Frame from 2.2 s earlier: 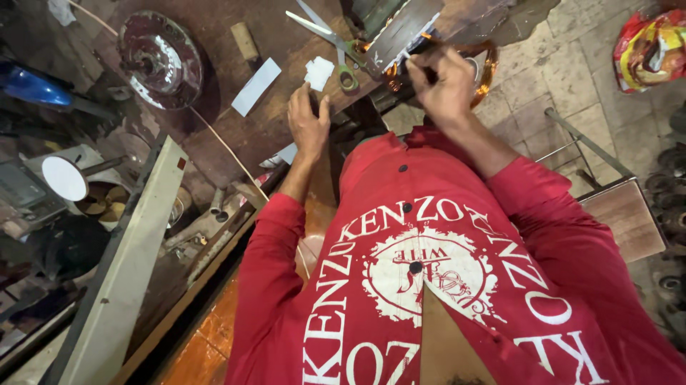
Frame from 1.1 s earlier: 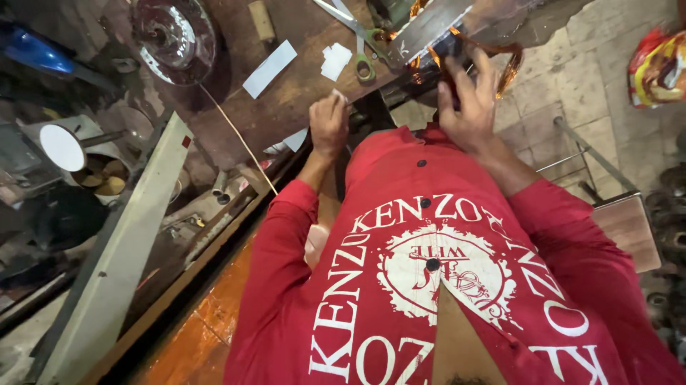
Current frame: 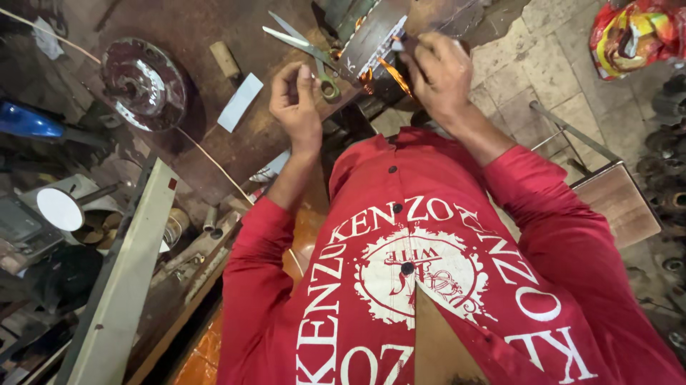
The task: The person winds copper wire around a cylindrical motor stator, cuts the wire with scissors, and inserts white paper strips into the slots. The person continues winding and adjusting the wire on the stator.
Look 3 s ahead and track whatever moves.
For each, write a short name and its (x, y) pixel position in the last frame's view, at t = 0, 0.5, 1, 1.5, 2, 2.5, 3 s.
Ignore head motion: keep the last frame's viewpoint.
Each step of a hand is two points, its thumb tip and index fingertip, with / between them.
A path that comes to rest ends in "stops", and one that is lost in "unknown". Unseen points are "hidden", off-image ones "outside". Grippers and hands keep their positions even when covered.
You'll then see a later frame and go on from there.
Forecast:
copper wire coil: (394, 75) (397, 79) (394, 72) (416, 87) (420, 56) (393, 82) (382, 70)
small white paper strip: (313, 75) (295, 73) (285, 32) hidden hidden hidden hidden
left hand: (307, 71)/(304, 66) (310, 77)/(310, 74) (313, 10)/(309, 5) (347, 23)/(357, 14) (335, 21)/(351, 10) (340, 41)/(356, 34) outside
right hand: (407, 54)/(414, 49) (405, 46)/(405, 35) (394, 55)/(417, 41) (402, 135)/(402, 128) (388, 66)/(398, 54) (395, 57)/(422, 31) (396, 48)/(402, 32)

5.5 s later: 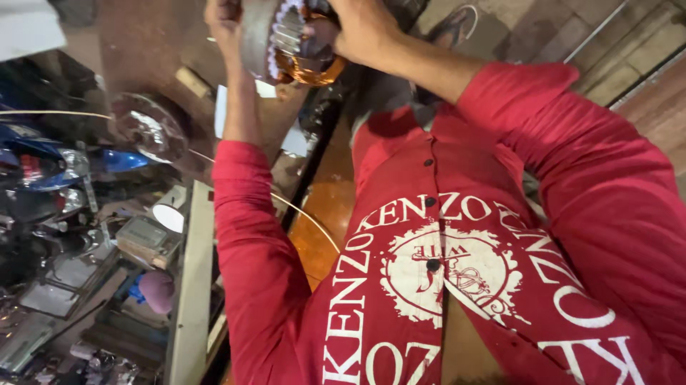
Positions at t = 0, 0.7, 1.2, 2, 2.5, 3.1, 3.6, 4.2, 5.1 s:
cylindrical motor stator: (272, 38) (294, 22) (298, 33) (278, 23) (275, 22) (274, 24) (274, 26) (285, 29) (287, 22)
copper wire coil: hidden (333, 50) (321, 65) (348, 29) (349, 25) (336, 25) (330, 31) (344, 26) (342, 27)
left hand: outside (264, 4)/outside (275, 21)/outside (274, 41)/(275, 32) (282, 52)/(278, 30) (254, 33)/(258, 16) (252, 34)/(253, 19) (253, 42)/(265, 23) (265, 11)/outside

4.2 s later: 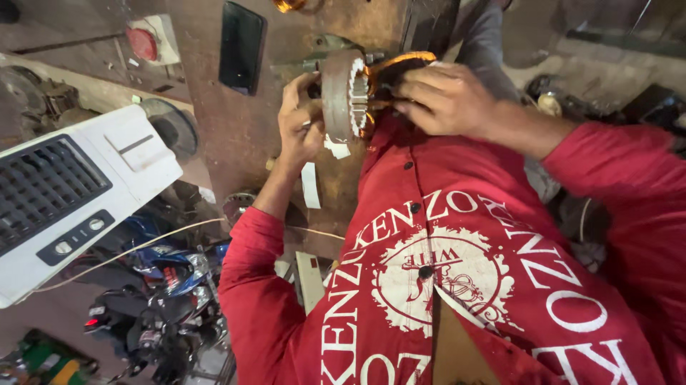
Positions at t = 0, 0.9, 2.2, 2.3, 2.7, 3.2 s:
cylindrical motor stator: (344, 94) (345, 88) (348, 95) (347, 94) (350, 92) (330, 92)
copper wire coil: (397, 70) (396, 70) (374, 101) (371, 105) (376, 90) (388, 70)
left hand: (321, 116)/(327, 97) (324, 88)/(331, 58) (331, 73)/(335, 60) (327, 78)/(334, 60) (330, 74)/(333, 59) (322, 95)/(316, 63)
right hand: (402, 103)/(400, 88) (372, 80)/(369, 55) (374, 84)/(371, 48) (372, 84)/(369, 47) (380, 73)/(370, 45) (378, 118)/(372, 86)

